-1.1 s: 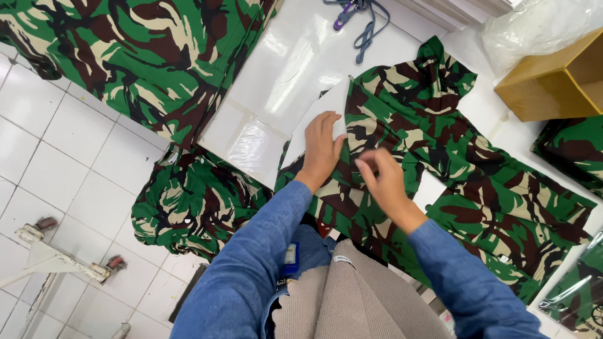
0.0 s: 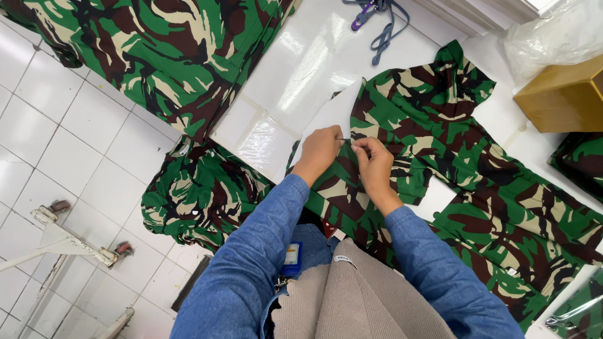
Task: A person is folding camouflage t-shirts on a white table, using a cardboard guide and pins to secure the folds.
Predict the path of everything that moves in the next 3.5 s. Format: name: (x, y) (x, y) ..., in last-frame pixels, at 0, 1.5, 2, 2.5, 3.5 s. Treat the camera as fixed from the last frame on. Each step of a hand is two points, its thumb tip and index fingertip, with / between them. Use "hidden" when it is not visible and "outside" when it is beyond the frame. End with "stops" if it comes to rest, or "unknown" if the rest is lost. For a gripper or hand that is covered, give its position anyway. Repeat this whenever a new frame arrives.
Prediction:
camouflage t-shirt: (443, 174) (426, 156) (430, 164) (433, 164) (425, 159)
left hand: (341, 147)/(340, 147) (350, 149)/(343, 144) (345, 153)/(335, 146) (345, 154)/(333, 142) (341, 150)/(330, 140)
right hand: (353, 152)/(354, 151) (373, 90)/(361, 66) unknown

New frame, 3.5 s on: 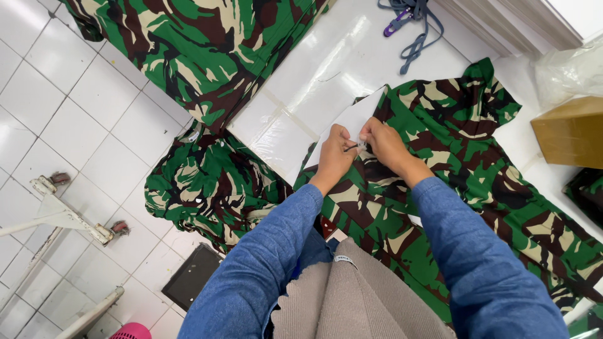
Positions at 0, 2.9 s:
camouflage t-shirt: (443, 174) (461, 192)
left hand: (358, 155)/(348, 144) (445, 201)/(452, 197)
right hand: (361, 142)/(365, 141) (567, 290)/(562, 287)

